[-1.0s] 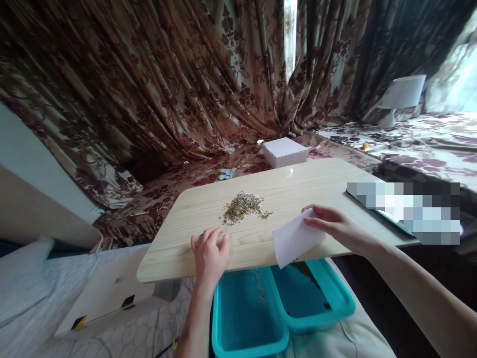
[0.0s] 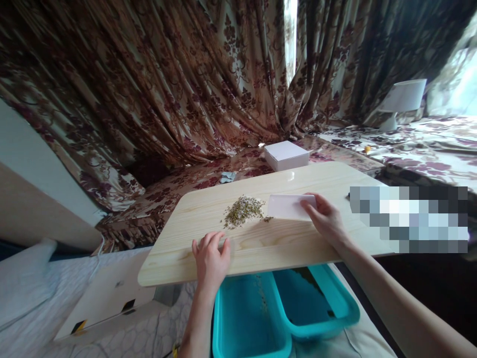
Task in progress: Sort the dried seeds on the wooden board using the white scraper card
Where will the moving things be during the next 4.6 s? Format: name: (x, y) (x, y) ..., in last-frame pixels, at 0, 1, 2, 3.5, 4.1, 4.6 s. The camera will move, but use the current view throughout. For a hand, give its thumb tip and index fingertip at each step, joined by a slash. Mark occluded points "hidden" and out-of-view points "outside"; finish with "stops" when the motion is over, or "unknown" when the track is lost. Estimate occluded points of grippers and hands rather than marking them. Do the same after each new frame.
white scraper card: (291, 207) (293, 209) (292, 211) (287, 213) (289, 214) (293, 222)

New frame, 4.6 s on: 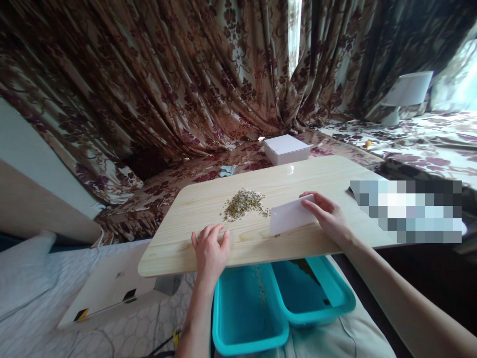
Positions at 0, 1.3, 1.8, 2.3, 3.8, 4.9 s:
white scraper card: (293, 215) (286, 202) (289, 202) (286, 202) (283, 199) (277, 201)
right hand: (301, 199)/(300, 198) (297, 193)/(296, 191) (299, 194)/(298, 191) (297, 193)/(296, 191) (293, 191)/(292, 189) (286, 190)/(284, 188)

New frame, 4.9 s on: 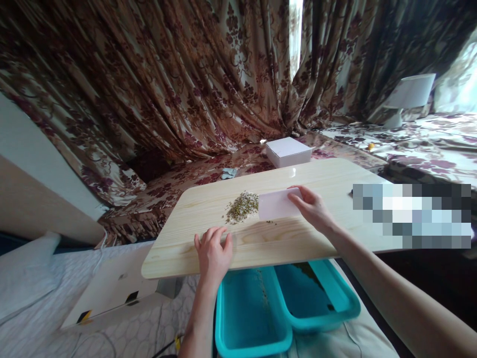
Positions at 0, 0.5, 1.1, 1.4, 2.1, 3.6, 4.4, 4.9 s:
white scraper card: (279, 204) (278, 209) (304, 238) (303, 196) (299, 201) (293, 203) stops
right hand: (288, 193)/(287, 191) (284, 195)/(283, 195) (308, 214)/(305, 214) (316, 188)/(315, 185) (310, 195)/(309, 188) (306, 198)/(305, 188) stops

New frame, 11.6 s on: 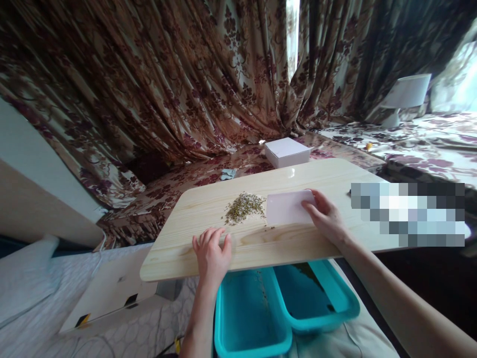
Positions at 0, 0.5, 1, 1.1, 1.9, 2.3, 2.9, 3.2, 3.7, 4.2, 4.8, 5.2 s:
white scraper card: (289, 208) (285, 211) (296, 211) (294, 210) (284, 204) (247, 215) (252, 222) (252, 216) (276, 208) (278, 201) (266, 207) (253, 222)
left hand: (226, 235)/(226, 231) (226, 235)/(227, 230) (226, 235)/(226, 231) (227, 235)/(226, 231) (227, 235)/(226, 230) (215, 234)/(220, 227) stops
right hand: (301, 201)/(301, 193) (296, 203)/(296, 197) (307, 204)/(309, 198) (306, 203)/(307, 198) (294, 200)/(295, 195) (257, 208)/(260, 205) (259, 212)/(261, 207) (257, 208)/(262, 205) (282, 202)/(288, 201) (284, 194)/(286, 192) (274, 201)/(278, 199) (262, 212)/(262, 208)

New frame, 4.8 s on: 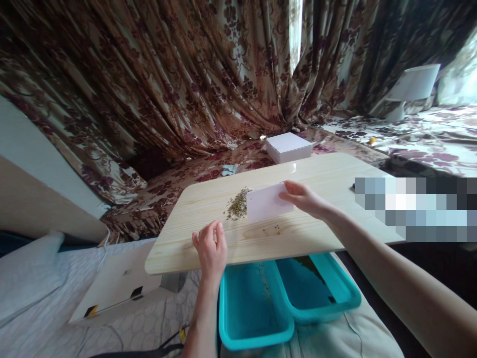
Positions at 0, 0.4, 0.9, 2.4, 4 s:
white scraper card: (269, 202) (256, 216) (283, 244) (292, 201) (298, 203)
right hand: (277, 196)/(281, 193) (265, 207)/(264, 203) (291, 226)/(290, 224) (302, 194)/(303, 193) (309, 193)/(308, 190)

